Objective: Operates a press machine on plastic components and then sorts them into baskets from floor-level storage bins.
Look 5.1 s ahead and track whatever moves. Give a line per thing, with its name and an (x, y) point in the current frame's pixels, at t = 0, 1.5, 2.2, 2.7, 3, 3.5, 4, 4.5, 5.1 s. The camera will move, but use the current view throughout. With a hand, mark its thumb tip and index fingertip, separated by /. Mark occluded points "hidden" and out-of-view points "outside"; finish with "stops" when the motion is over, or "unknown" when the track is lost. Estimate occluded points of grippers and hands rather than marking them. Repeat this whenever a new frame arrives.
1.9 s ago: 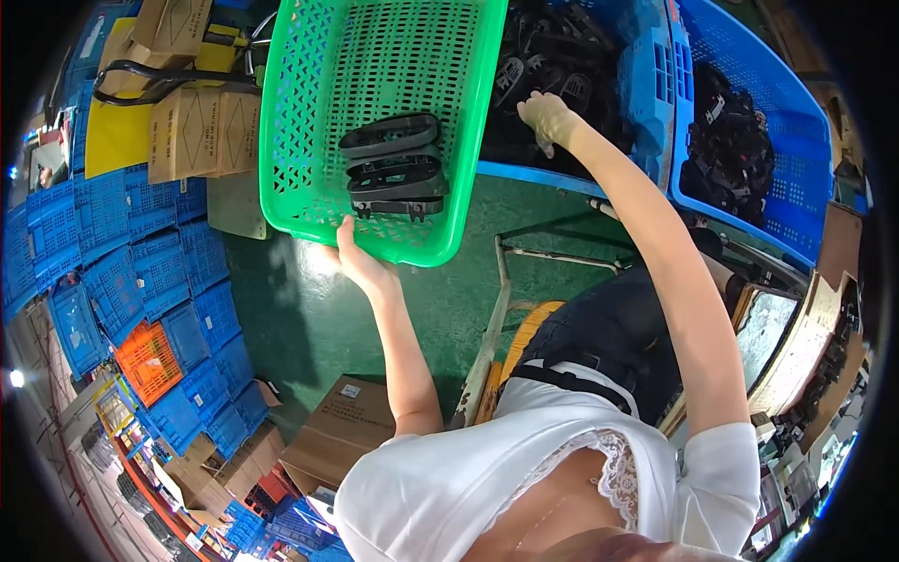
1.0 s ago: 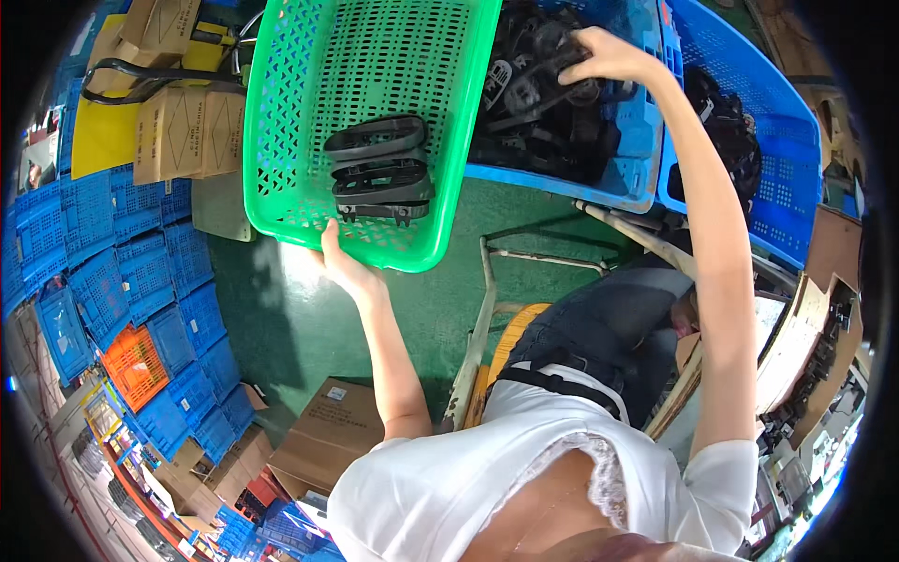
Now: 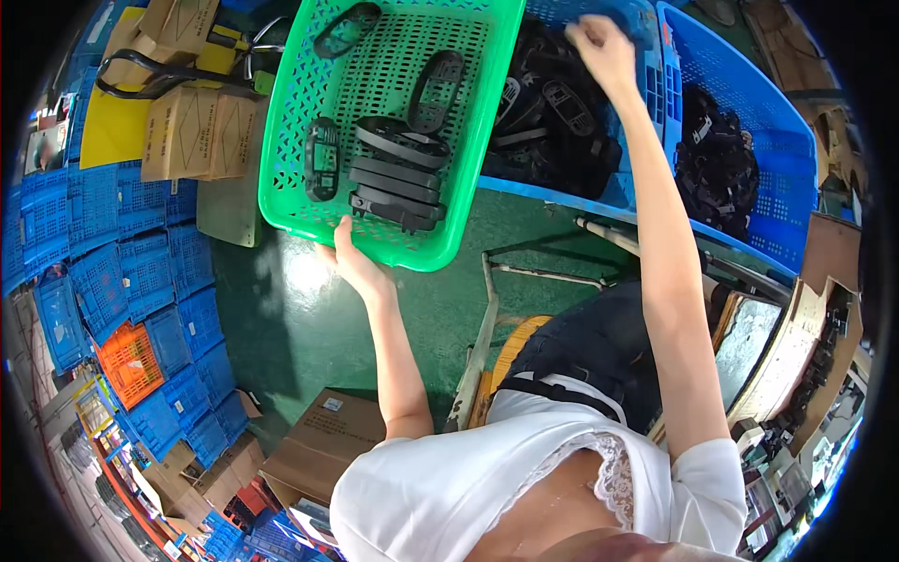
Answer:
bunch of black plastic frames: hidden (542, 110) (549, 96) (627, 53) (361, 68) (388, 71) stops
right hand: (565, 34)/(585, 21) (550, 151)/(536, 100) (567, 123)/(567, 91) (609, 12)/outside (408, 85)/(376, 74) (555, 108)/(559, 81) (535, 178)/(505, 125) (540, 184)/(503, 142) (542, 180)/(515, 149)

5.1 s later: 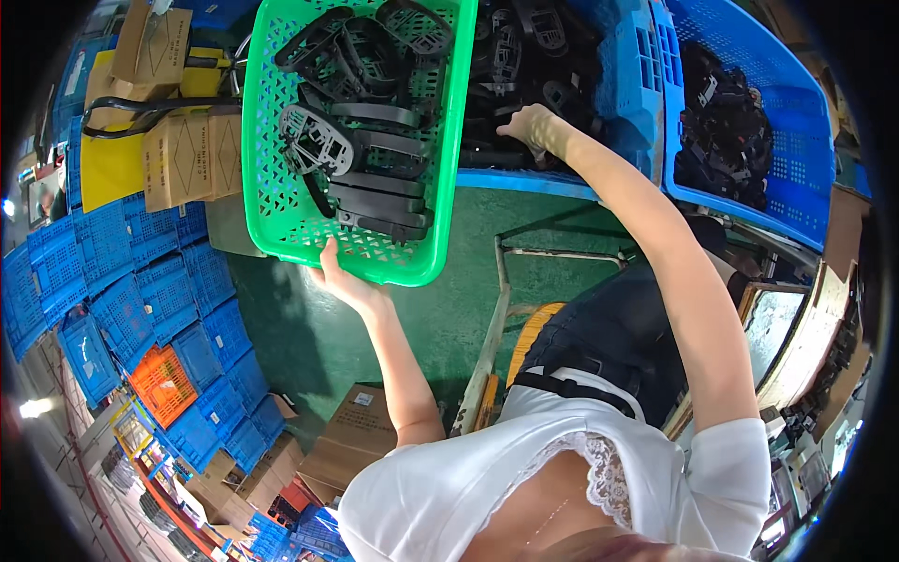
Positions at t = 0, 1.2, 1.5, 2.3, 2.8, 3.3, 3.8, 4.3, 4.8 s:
bunch of black plastic frames: (503, 138) (366, 115) (366, 115) (366, 115) (366, 115) (366, 115) (366, 115) (366, 115) hidden
bunch of black plastic frames: hidden (551, 138) (551, 138) (551, 138) (551, 138) (562, 124) (566, 117) outside (375, 66)
right hand: (542, 161)/(509, 131) outside (580, 151)/(552, 85) (581, 147)/(544, 102) (582, 157)/(536, 115) (570, 143)/(549, 128) (584, 150)/(564, 138) (583, 8)/outside (444, 12)/outside

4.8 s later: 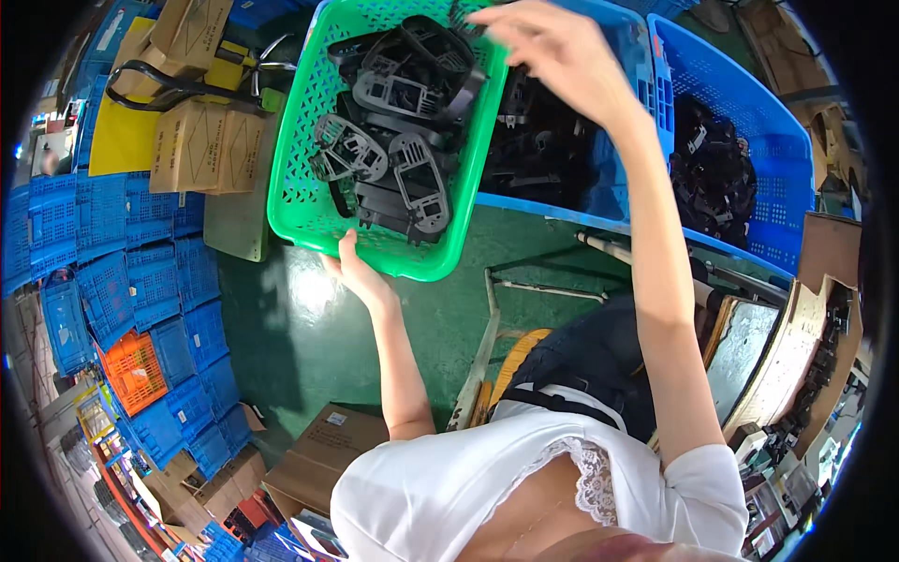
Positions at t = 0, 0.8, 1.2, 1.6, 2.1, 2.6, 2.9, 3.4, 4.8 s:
bunch of black plastic frames: hidden (510, 170) (510, 170) (510, 170) (510, 170) (514, 161) (528, 128) (617, 22) (383, 88)
left hand: (349, 232)/(327, 224) (348, 242)/(332, 233) (345, 242)/(332, 237) (346, 244)/(327, 233) (346, 239)/(334, 235) (345, 237)/(333, 231) (352, 238)/(331, 226) (354, 234)/(332, 225) (344, 250)/(335, 244)
right hand: (495, 46)/(478, 30) (533, 198)/(510, 132) (541, 203)/(503, 145) (558, 198)/(506, 146) (550, 192)/(504, 144) (539, 191)/(510, 154) (547, 156)/(534, 119) (618, 15)/(633, 12) (507, 101)/(516, 52)

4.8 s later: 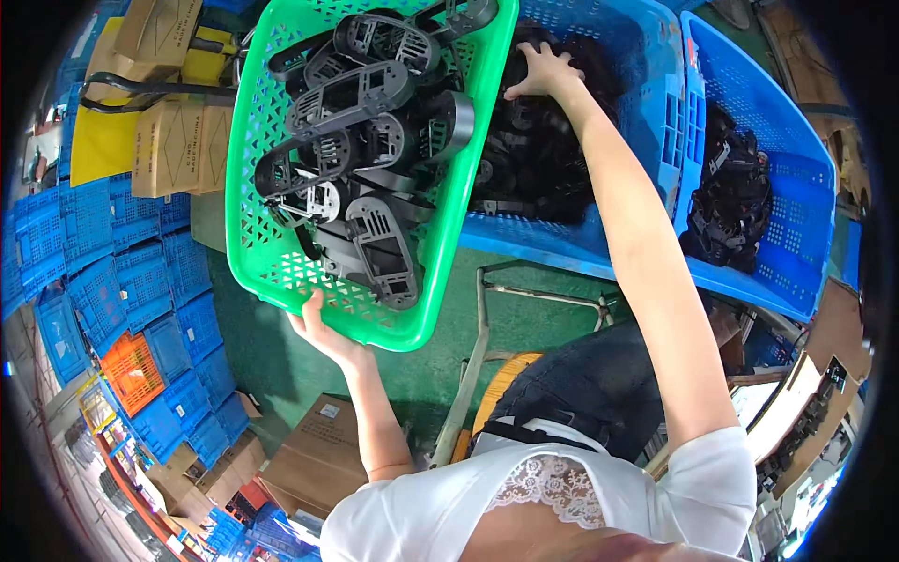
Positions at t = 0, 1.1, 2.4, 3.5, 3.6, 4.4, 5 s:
green plastic basket: (365, 162) (357, 147) (355, 163) (371, 167) (370, 169) (378, 182) (335, 172)
bunch of black plastic frames: (527, 87) (509, 126) (332, 120) (338, 139) stops
left hand: (313, 293)/(304, 284) (315, 284)/(303, 274) (327, 265)/(307, 251) (372, 286)/(341, 268) (375, 287)/(344, 269) (371, 298)/(342, 285) (301, 305)/(284, 294)
right hand: (505, 98)/(518, 40) (526, 130)/(523, 95) (375, 107)/(332, 42) (364, 59)/(324, 38) (365, 67)/(323, 49) outside (555, 84)/(561, 64)

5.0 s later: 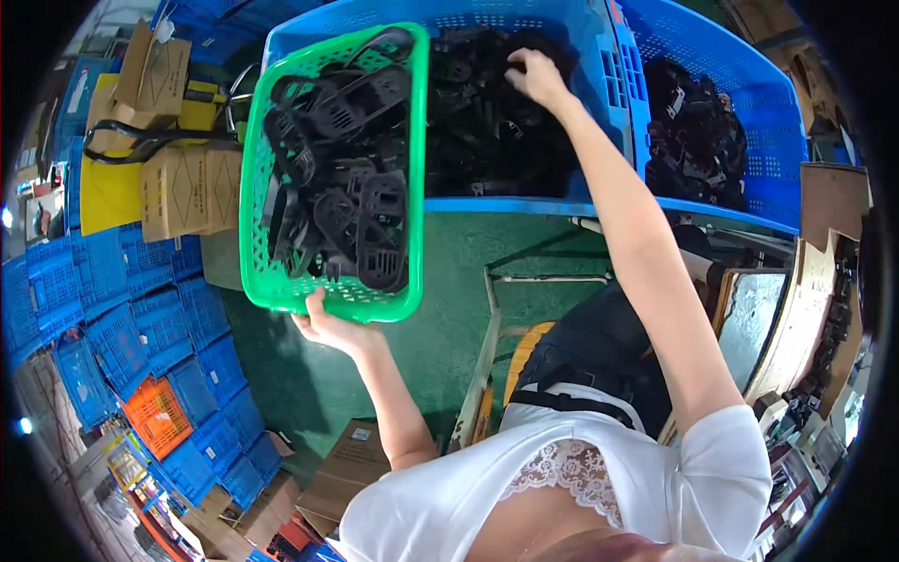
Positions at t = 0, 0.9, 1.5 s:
green plastic basket: (337, 171) (310, 192) (322, 156)
left hand: (319, 290)/(303, 285) (318, 309)/(313, 307) (326, 293)/(313, 282)
right hand: (510, 74)/(512, 56) (497, 140)/(494, 102) (516, 124)/(516, 118)

